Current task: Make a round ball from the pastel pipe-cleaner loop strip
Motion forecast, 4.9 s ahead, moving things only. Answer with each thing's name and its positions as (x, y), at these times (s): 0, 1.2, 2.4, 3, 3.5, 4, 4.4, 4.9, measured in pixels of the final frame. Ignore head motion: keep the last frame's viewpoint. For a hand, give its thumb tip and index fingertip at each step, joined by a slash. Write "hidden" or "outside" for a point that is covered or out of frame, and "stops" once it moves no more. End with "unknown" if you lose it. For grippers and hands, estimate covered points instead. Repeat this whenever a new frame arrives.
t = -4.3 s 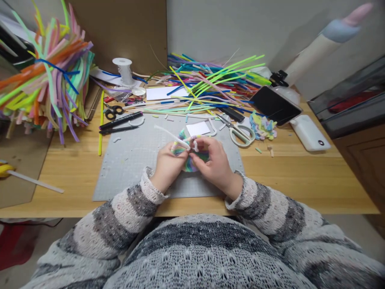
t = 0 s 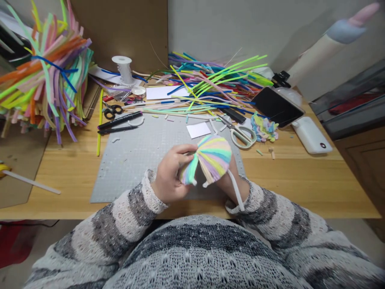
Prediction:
pastel pipe-cleaner loop strip: (208, 159) (194, 152) (190, 150) (192, 150) (193, 151) (191, 145) (203, 153) (191, 158)
white pipe cleaner: hidden (213, 168) (195, 159) (201, 163) (197, 166) (210, 170) (205, 179) (205, 172)
left hand: (198, 174)/(199, 159) (197, 153)/(196, 152) (191, 148)/(189, 152) (191, 149)/(190, 150) (192, 150)/(192, 152) (188, 150)/(190, 141) (192, 155)/(197, 148) (194, 152)/(193, 153)

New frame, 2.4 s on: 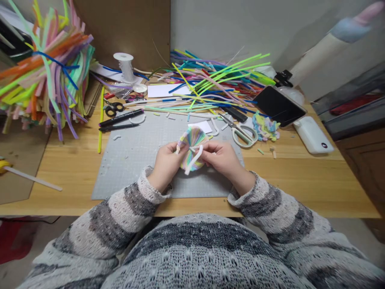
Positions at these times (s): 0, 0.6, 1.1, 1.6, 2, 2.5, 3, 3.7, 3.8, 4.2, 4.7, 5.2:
pastel pipe-cleaner loop strip: (192, 149) (193, 148) (195, 150) (193, 143) (204, 151) (193, 157) (209, 145) (192, 147) (191, 147) (187, 155) (184, 159) (184, 159)
white pipe cleaner: (196, 157) (202, 161) (198, 165) (211, 169) (206, 177) (206, 170) (216, 177) (209, 172) (208, 173) (203, 181) stops
left hand: (193, 146)/(190, 150) (192, 147)/(191, 149) (193, 148)/(193, 150) (189, 148)/(192, 139) (193, 153)/(199, 146) (195, 150)/(195, 151) (199, 165)/(209, 136) (193, 153)/(198, 151) (193, 154)/(195, 150) (187, 156)/(189, 157) (183, 158)/(184, 156) (182, 157)/(179, 159)
right hand: (195, 151)/(197, 157) (201, 148)/(197, 149) (200, 149)/(208, 141) (208, 131)/(198, 153) (196, 147)/(201, 152) (198, 157)/(200, 161) (201, 140)/(202, 146) (192, 147)/(199, 150) (193, 147)/(199, 151) (193, 154)/(194, 157) (188, 157)/(189, 162) (188, 156)/(189, 157)

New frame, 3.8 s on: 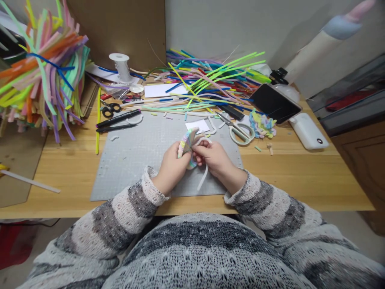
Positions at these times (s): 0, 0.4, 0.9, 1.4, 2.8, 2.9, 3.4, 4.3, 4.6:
pastel pipe-cleaner loop strip: (189, 146) (185, 154) (182, 158) (183, 158) (183, 139) (185, 141) (185, 150) (185, 153) (185, 153)
white pipe cleaner: (206, 171) (202, 179) (202, 182) (204, 181) (195, 173) (195, 174) (196, 175) (192, 173) (195, 172)
white-handled scissors: (236, 128) (236, 128) (236, 128) (236, 128) (236, 128) (236, 128) (236, 128) (236, 129) (245, 128)
left hand: (191, 153)/(193, 149) (185, 155)/(187, 156) (182, 157)/(182, 156) (180, 156)/(178, 158) (185, 146)/(192, 134) (183, 144)/(190, 144) (182, 150)/(187, 149) (179, 155)/(186, 154) (183, 156)/(184, 156)
right hand: (190, 146)/(197, 150) (191, 153)/(192, 156) (186, 156)/(187, 161) (187, 155)/(187, 156) (186, 148)/(186, 152) (187, 151)/(184, 154) (185, 153)/(185, 157) (237, 133)/(239, 132) (243, 129)/(247, 132)

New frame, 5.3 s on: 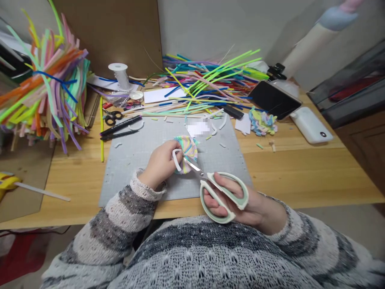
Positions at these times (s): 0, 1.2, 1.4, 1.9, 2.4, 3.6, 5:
white pipe cleaner: (176, 158) (174, 156) (174, 156) (176, 155) (153, 144) hidden hidden
white-handled scissors: (214, 187) (200, 186) (199, 185) (200, 185) (232, 162) (231, 145) (231, 145)
left hand: (180, 153)/(182, 154) (180, 152)/(181, 154) (180, 152)/(181, 154) (179, 152)/(181, 153) (153, 139)/(154, 132) (189, 152)/(188, 147) (182, 154)/(178, 139)
right hand: (212, 174)/(209, 198) (197, 174)/(198, 191) (193, 178)/(198, 192) (192, 180)/(200, 195) (223, 167)/(232, 168) (190, 148)/(192, 143) (195, 154)/(190, 153)

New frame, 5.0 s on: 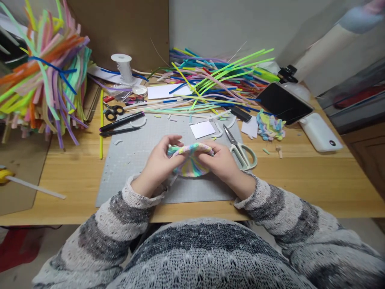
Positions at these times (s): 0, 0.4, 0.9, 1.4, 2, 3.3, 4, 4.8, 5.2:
pastel pipe-cleaner loop strip: (191, 158) (190, 151) (189, 153) (190, 155) (191, 156) (192, 153) (192, 155) (205, 178) (190, 165)
left hand: (186, 156)/(182, 139) (188, 152)/(187, 152) (187, 154)/(186, 151) (192, 156)/(189, 149) (194, 157)/(191, 149) (187, 156)/(189, 153) (189, 156)/(190, 153) (190, 175)/(195, 174) (177, 163)/(183, 159)
right hand: (199, 156)/(194, 155) (193, 153)/(191, 145) (191, 158)/(187, 152) (191, 157)/(186, 151) (191, 156)/(188, 152) (192, 157)/(189, 151) (193, 156)/(190, 153) (215, 170)/(202, 168) (215, 147)/(209, 136)

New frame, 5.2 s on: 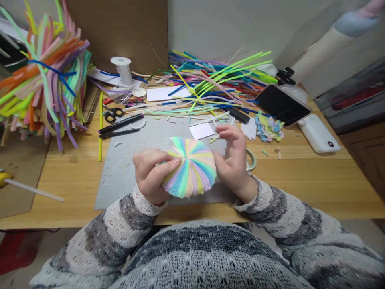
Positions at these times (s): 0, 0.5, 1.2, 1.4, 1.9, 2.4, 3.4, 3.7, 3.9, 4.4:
pastel pipe-cleaner loop strip: (189, 167) (198, 147) (187, 157) (186, 162) (189, 169) (190, 169) (193, 180) (192, 177) (191, 183) (194, 184)
left hand: (176, 165)/(182, 161) (180, 148)/(178, 136) (180, 140)/(185, 144) (176, 137)/(186, 145) (195, 159)/(192, 159) (192, 157)/(189, 159) (201, 179)/(197, 169) (199, 167)/(194, 161) (198, 164)/(191, 163) (199, 168)/(193, 166)
right hand: (214, 149)/(208, 138) (197, 153)/(188, 144) (201, 146)/(191, 147) (198, 149)/(189, 151) (199, 154)/(199, 149) (201, 153)/(202, 149) (195, 158)/(198, 160) (196, 157)/(200, 160) (195, 160)/(196, 164) (195, 162)/(198, 166)

